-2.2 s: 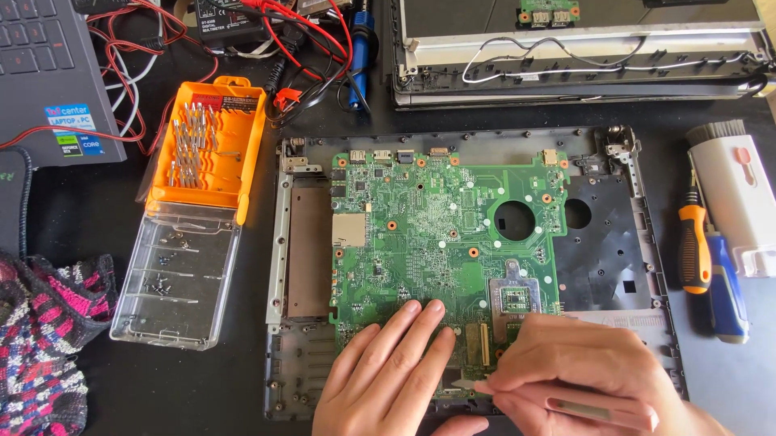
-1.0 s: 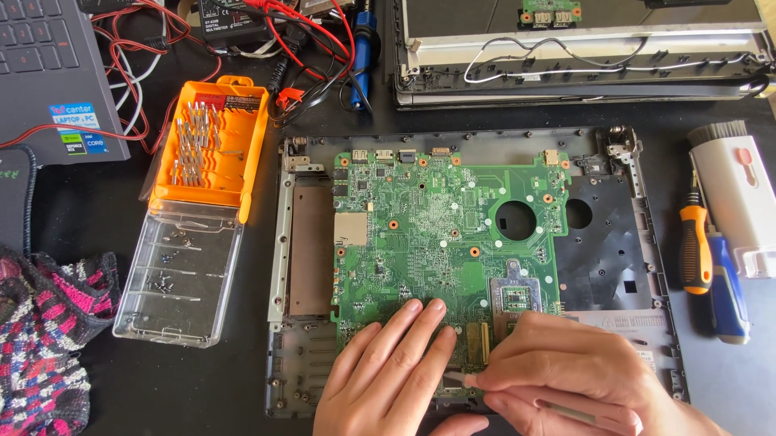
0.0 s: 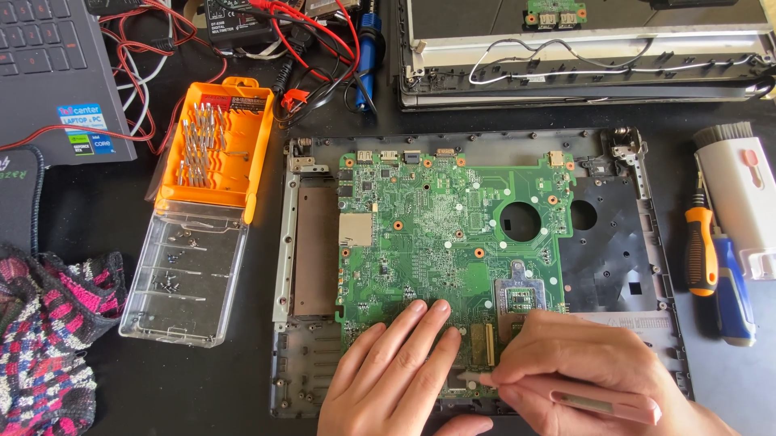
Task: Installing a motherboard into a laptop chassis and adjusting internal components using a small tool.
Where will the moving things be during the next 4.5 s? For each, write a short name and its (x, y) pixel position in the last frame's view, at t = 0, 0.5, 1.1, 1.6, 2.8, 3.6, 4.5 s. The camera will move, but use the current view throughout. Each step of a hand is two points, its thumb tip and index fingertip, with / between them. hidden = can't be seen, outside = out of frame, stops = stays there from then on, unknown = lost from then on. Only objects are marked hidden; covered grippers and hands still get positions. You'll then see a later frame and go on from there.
pink pen-shaped cleaning tool: (564, 395) (569, 401) (570, 402) (578, 371) (576, 358) (596, 365) (527, 291)
left hand: (491, 415)/(458, 334) (493, 413)/(457, 333) (495, 412)/(459, 332) (496, 415)/(458, 332) (496, 413)/(459, 331) (497, 414)/(459, 331) (399, 421)/(404, 316)
right hand: (512, 389)/(496, 390) (519, 393)/(497, 392) (512, 394)/(497, 391) (518, 359)/(509, 348) (520, 344)/(512, 344) (538, 350)/(535, 366) (471, 297)/(457, 294)

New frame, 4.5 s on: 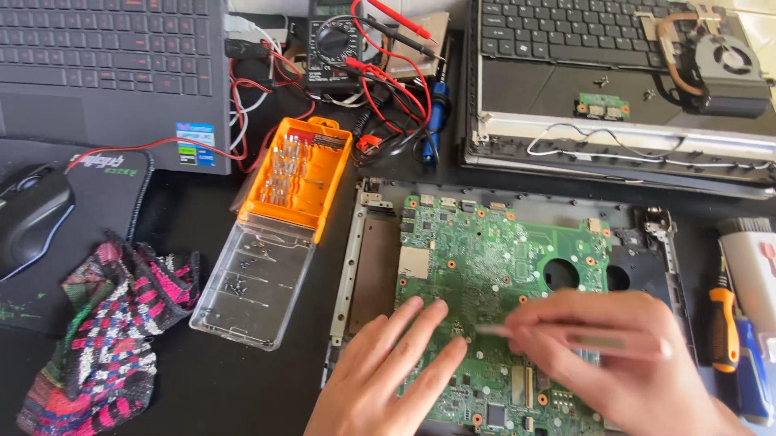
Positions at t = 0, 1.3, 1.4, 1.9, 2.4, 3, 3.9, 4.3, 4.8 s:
pink pen-shaped cleaning tool: (574, 338) (487, 272) (490, 267) (487, 265) (483, 274) (477, 275) (463, 279) (469, 265) (467, 263)
left hand: (467, 433)/(465, 345) (414, 380)/(443, 341) (428, 391)/(444, 338) (421, 384)/(442, 340) (408, 368)/(443, 339) (414, 376)/(444, 341) (414, 379)/(443, 340) (415, 380)/(441, 340) (422, 383)/(443, 340)
right hand: (522, 337)/(506, 333) (439, 279)/(441, 285) (439, 273)/(443, 275) (439, 261)/(444, 260) (434, 277)/(437, 279) (430, 285)/(429, 286) (417, 290)/(415, 289) (422, 270)/(423, 266) (422, 270)/(420, 262)

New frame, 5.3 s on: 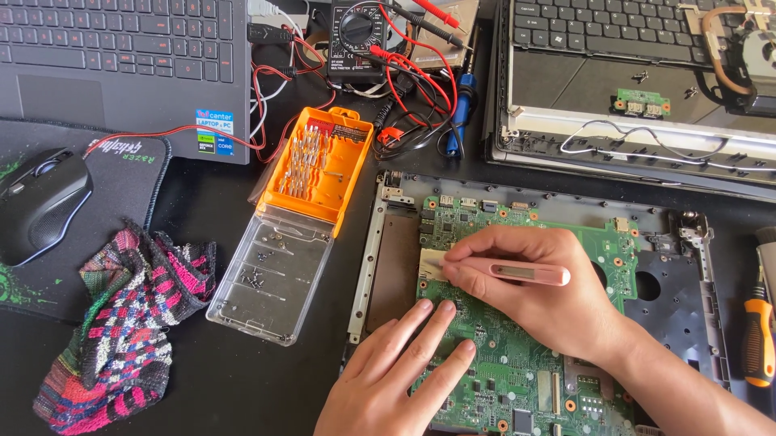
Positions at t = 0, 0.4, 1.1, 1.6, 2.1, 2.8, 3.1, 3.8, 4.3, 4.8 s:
pink pen-shaped cleaning tool: (498, 269) (503, 269) (509, 264) (512, 274) (509, 280) (512, 274) (518, 265) (528, 261) (527, 251) (530, 251)
left hand: (439, 385)/(468, 346) (450, 393)/(468, 348) (456, 401)/(468, 348) (433, 376)/(469, 348) (440, 384)/(469, 348) (434, 374)/(469, 348) (461, 404)/(469, 348) (475, 426)/(472, 349) stops
right hand: (450, 274)/(449, 267) (453, 274)/(452, 267) (459, 265)/(458, 261) (457, 276)/(457, 279) (458, 288)/(462, 298) (462, 283)/(468, 292) (465, 264)/(471, 269) (471, 264)/(479, 272) (476, 245)/(477, 250) (477, 246)/(480, 255)

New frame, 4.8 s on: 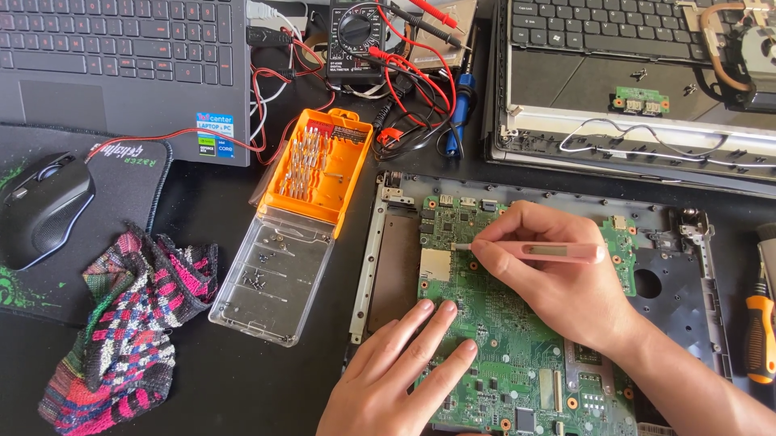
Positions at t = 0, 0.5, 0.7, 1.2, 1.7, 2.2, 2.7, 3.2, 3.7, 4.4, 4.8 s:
pink pen-shaped cleaning tool: (530, 249) (514, 257) (547, 229) (563, 210) (563, 213) (567, 211) (566, 212) (517, 198) (503, 197) (523, 196) (756, 209)
left hand: (475, 423)/(472, 347) (482, 434)/(473, 346) (453, 400)/(471, 346) (448, 396)/(473, 347) (457, 402)/(472, 347) (455, 398)/(473, 346) (454, 396)/(474, 348) (440, 381)/(469, 344) (448, 384)/(469, 339) (484, 423)/(474, 338) (494, 435)/(477, 337)
right hand: (478, 246)/(480, 254) (464, 261)/(463, 259) (497, 217)/(496, 221) (532, 189)/(512, 208) (527, 198)/(506, 212) (536, 198)/(512, 212) (531, 193)/(512, 211) (482, 188)/(469, 198) (468, 188)/(457, 201) (486, 189)/(470, 208) (712, 165)/(682, 199)

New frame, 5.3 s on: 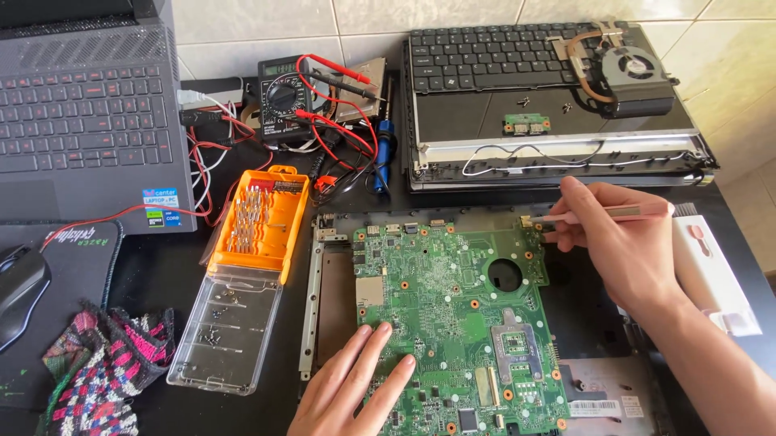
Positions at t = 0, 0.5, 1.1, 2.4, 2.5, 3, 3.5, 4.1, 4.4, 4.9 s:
green laptop motherboard: (453, 325) (453, 325) (453, 325) (453, 325) (453, 325) (453, 325) (453, 325) (451, 331) (465, 330) (453, 345)
pink pen-shaped cleaning tool: (600, 214) (599, 213) (604, 210) (601, 210) (597, 211) (600, 213) (626, 203) (609, 335) (640, 322) (649, 348)
left hand: outside/(413, 355) (419, 427)/(413, 358) (431, 435)/(414, 356) (417, 423)/(413, 356) (411, 417)/(413, 358) (419, 426)/(413, 356) (392, 402)/(413, 359) outside/(415, 356) outside/(418, 357) outside/(423, 376)
right hand: (565, 183)/(552, 220) (558, 187)/(552, 221) (565, 187)/(562, 219) (561, 182)/(552, 214) (563, 181)/(552, 213) (560, 184)/(553, 220) (573, 190)/(572, 185) (546, 329)/(554, 309) (556, 306)/(595, 323) (519, 313)/(575, 344)

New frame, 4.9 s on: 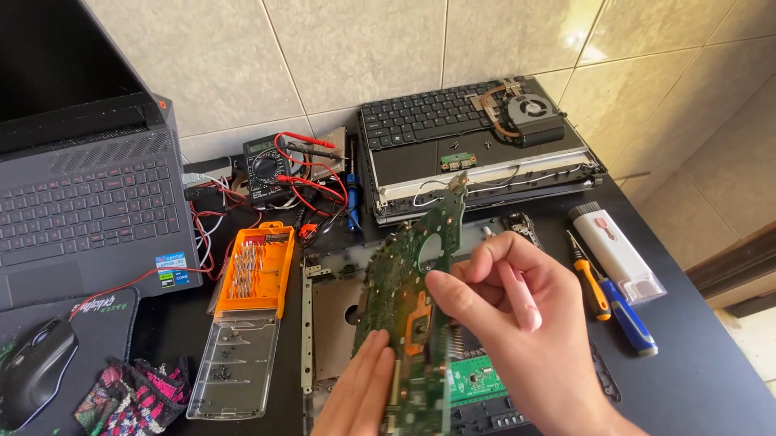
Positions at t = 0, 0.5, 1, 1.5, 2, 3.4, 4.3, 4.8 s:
green laptop motherboard: (410, 320) (292, 281) (448, 303) (449, 315) (447, 313) (440, 316) stops
pink pen-shaped cleaning tool: (512, 282) (564, 244) (563, 262) (556, 277) (551, 276) (555, 286) (486, 310) (485, 312)
left hand: outside/(393, 349) (281, 358)/(254, 337) (391, 324)/(383, 328) (376, 315)/(375, 312) (384, 312)/(373, 310) (383, 320)/(367, 300) stops
right hand: (436, 277)/(471, 290) (485, 236)/(507, 238) (515, 258)/(509, 249) (512, 266)/(506, 271) (509, 279)/(510, 274) (554, 259)/(506, 251) (454, 298)/(454, 319) (451, 302)/(453, 321)

